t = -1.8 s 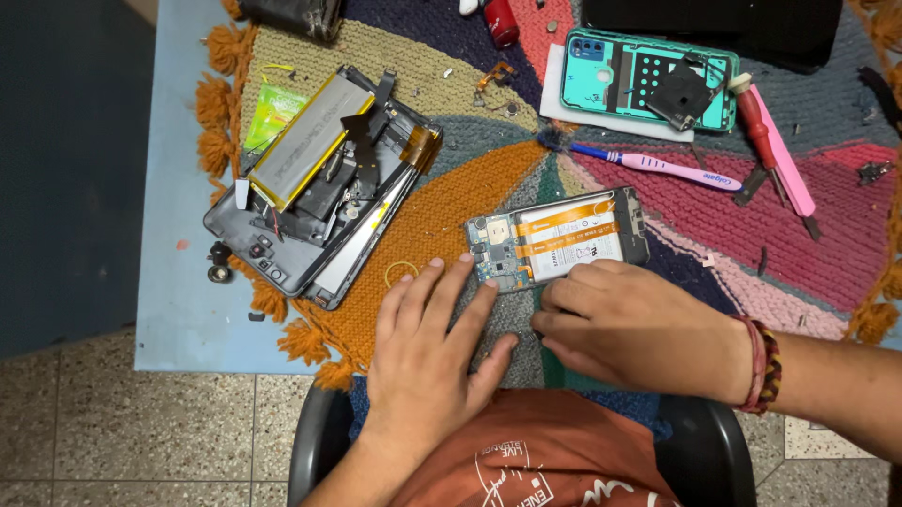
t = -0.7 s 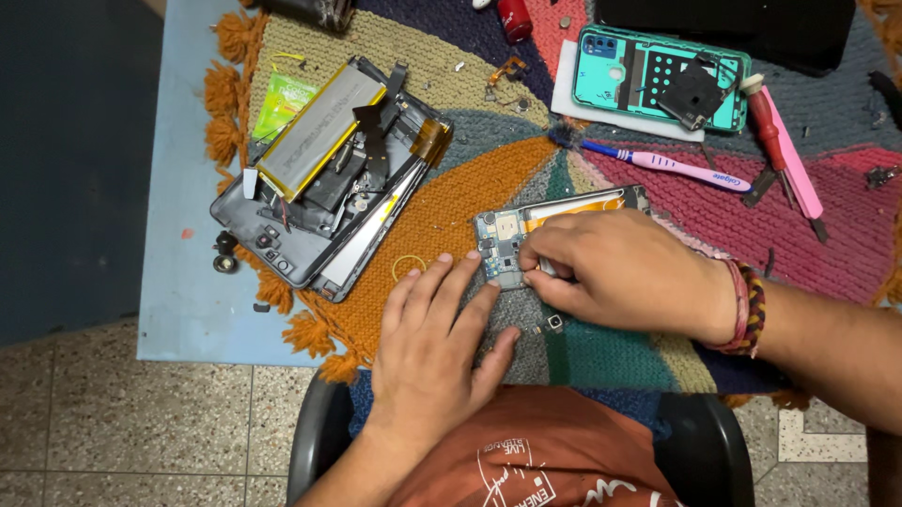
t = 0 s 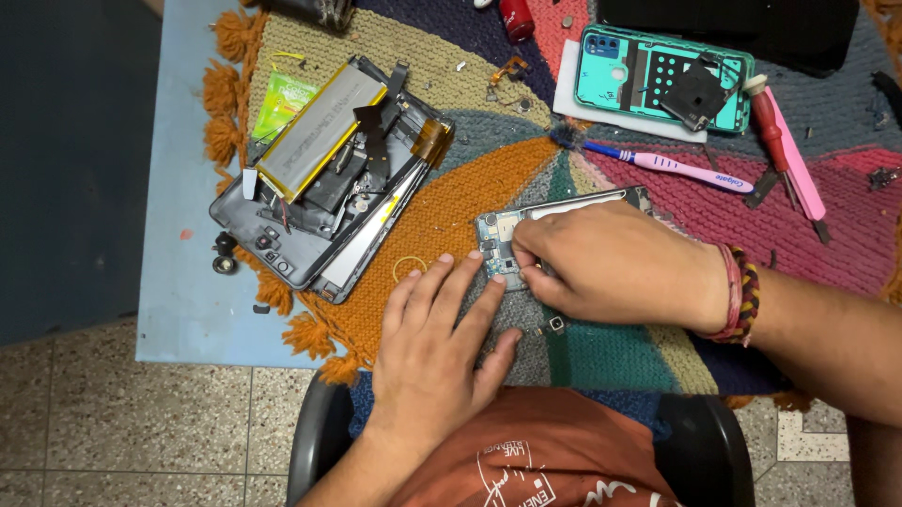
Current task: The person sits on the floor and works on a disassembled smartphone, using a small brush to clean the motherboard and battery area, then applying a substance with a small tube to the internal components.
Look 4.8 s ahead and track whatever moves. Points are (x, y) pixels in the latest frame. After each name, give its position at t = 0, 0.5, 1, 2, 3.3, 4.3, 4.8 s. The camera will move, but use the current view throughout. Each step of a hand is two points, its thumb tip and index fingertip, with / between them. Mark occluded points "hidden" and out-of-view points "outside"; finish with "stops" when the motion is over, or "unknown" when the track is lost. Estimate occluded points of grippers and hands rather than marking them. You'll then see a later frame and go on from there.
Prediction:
right hand: (531, 273)/(542, 263) (554, 257)/(535, 232) (536, 259)/(538, 240) (546, 240)/(524, 209) (529, 229)/(535, 220) (526, 234)/(534, 220) (525, 239)/(530, 222)

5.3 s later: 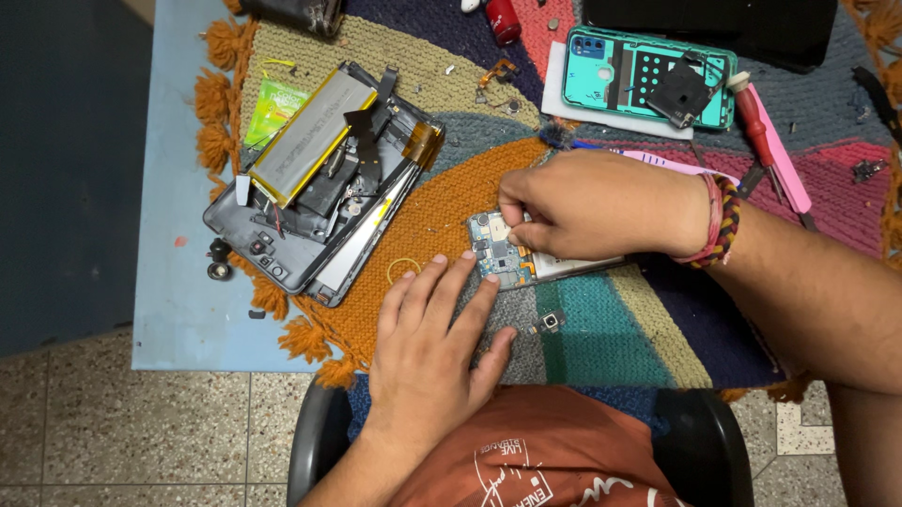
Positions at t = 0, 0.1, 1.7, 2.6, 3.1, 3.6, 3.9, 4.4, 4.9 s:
right hand: (516, 237)/(529, 226) (517, 237)/(531, 228) (507, 234)/(501, 218) (515, 244)/(501, 219) (516, 242)/(502, 212) (509, 251)/(499, 217) (508, 255)/(499, 220) (515, 238)/(510, 213) (509, 224)/(508, 214)

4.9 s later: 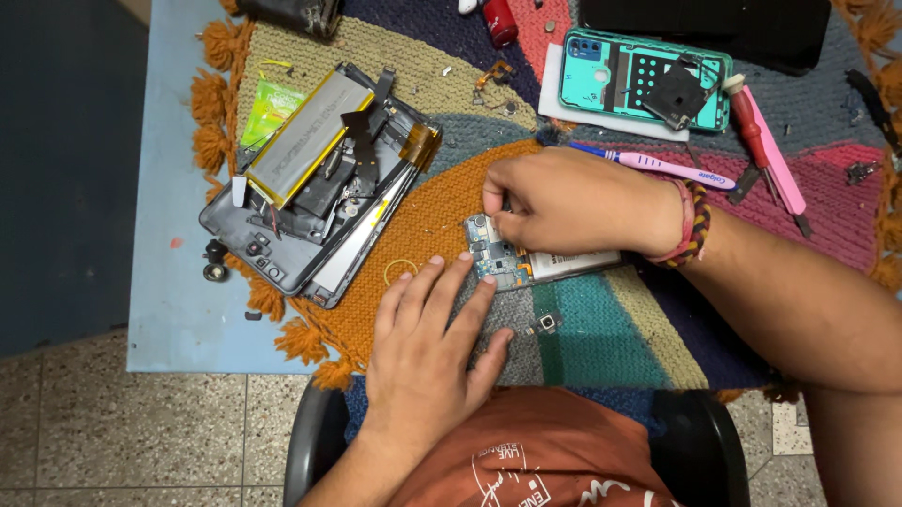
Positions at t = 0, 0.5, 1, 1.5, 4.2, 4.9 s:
right hand: (506, 225)/(505, 215) (502, 218)/(509, 217) (513, 216)/(506, 197) (529, 242)/(507, 205) (529, 288)/(532, 278) (525, 290)/(532, 279)

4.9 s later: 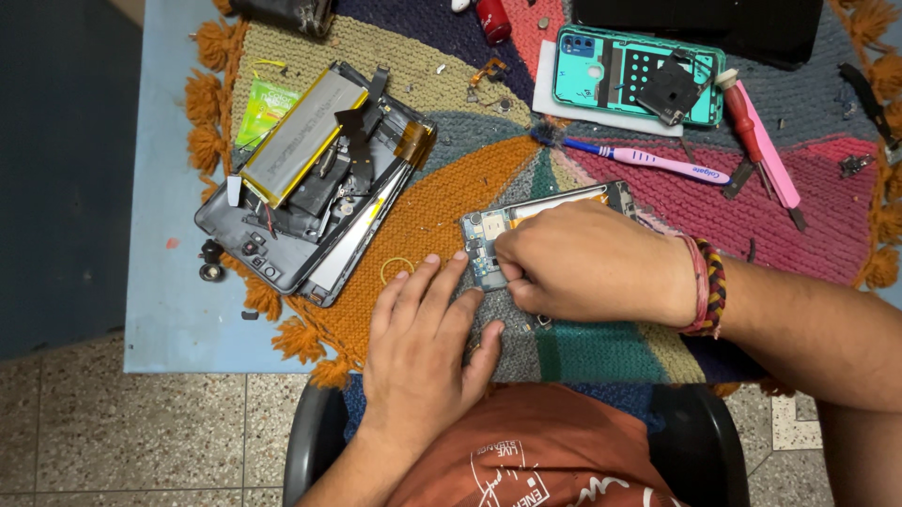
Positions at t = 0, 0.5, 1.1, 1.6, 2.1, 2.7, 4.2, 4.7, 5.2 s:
blue phone motherboard: (486, 246) (479, 253) (479, 255) (478, 262) (478, 263) (479, 263) (494, 242) (557, 236) (566, 252)
right hand: (520, 288)/(527, 277) (503, 281)/(503, 254) (495, 279)/(471, 230) (495, 281)/(472, 236) (497, 280)/(469, 234) (495, 278)/(482, 238) (515, 305)/(465, 246) (594, 279)/(528, 225) (578, 232)/(543, 210)

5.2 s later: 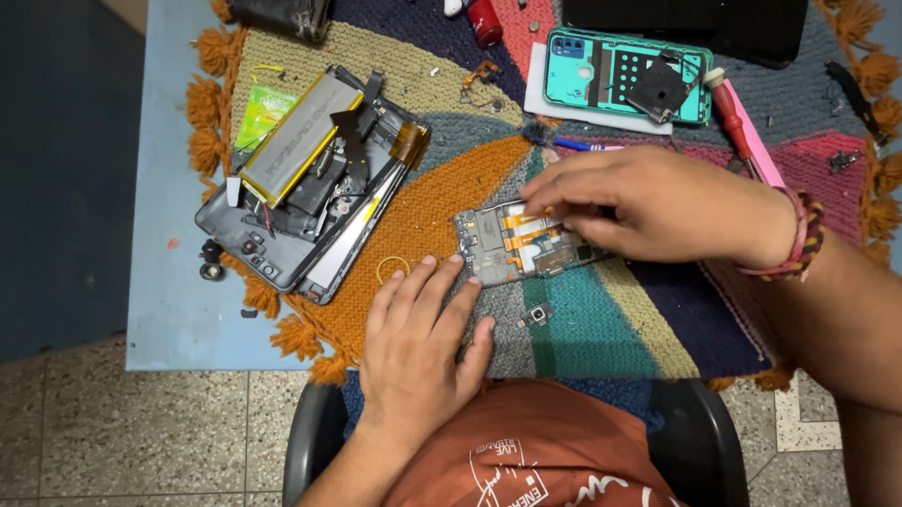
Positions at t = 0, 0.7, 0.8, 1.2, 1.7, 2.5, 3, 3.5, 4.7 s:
small square camera module: (537, 313) (537, 313) (537, 313) (553, 324) (629, 265) (599, 243) (605, 236) (640, 241) (587, 231)
left hand: (486, 321)/(474, 280) (501, 317)/(488, 267) (512, 312)/(501, 263) (546, 292)/(538, 245) (553, 302)/(554, 258) (544, 296)/(552, 265) stops
right hand: (572, 231)/(537, 210) (579, 332)/(563, 294) (568, 339)/(556, 293) (570, 341)/(570, 321) (640, 287)/(647, 270) (604, 269)/(613, 252) (618, 260)/(624, 244) (657, 239)/(645, 221) (606, 266)/(593, 230)

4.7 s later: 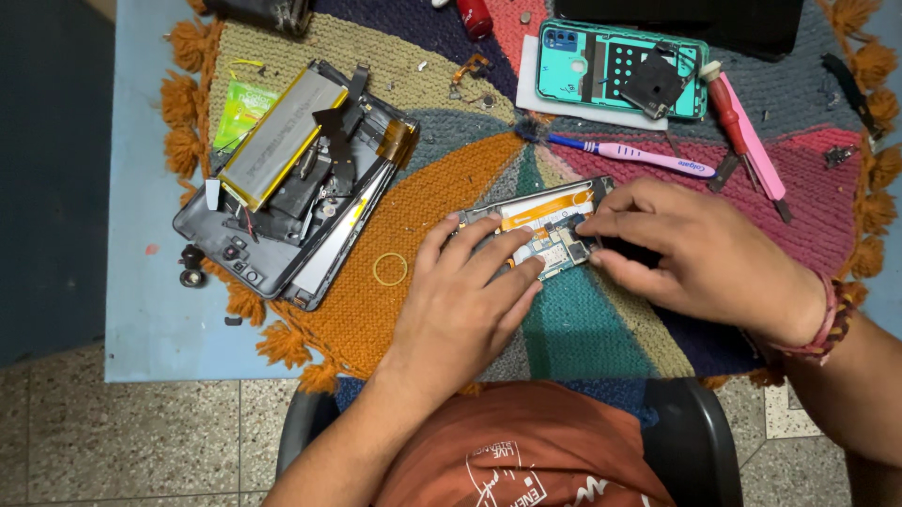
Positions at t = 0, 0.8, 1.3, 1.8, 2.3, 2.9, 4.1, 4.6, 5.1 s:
right hand: (599, 266)/(585, 229) (597, 266)/(589, 224) (595, 266)/(587, 225) (597, 271)/(581, 228) (582, 273)/(574, 225) (584, 268)/(580, 224) (580, 264)/(577, 233) (578, 265)/(586, 231) (586, 262)/(581, 221)

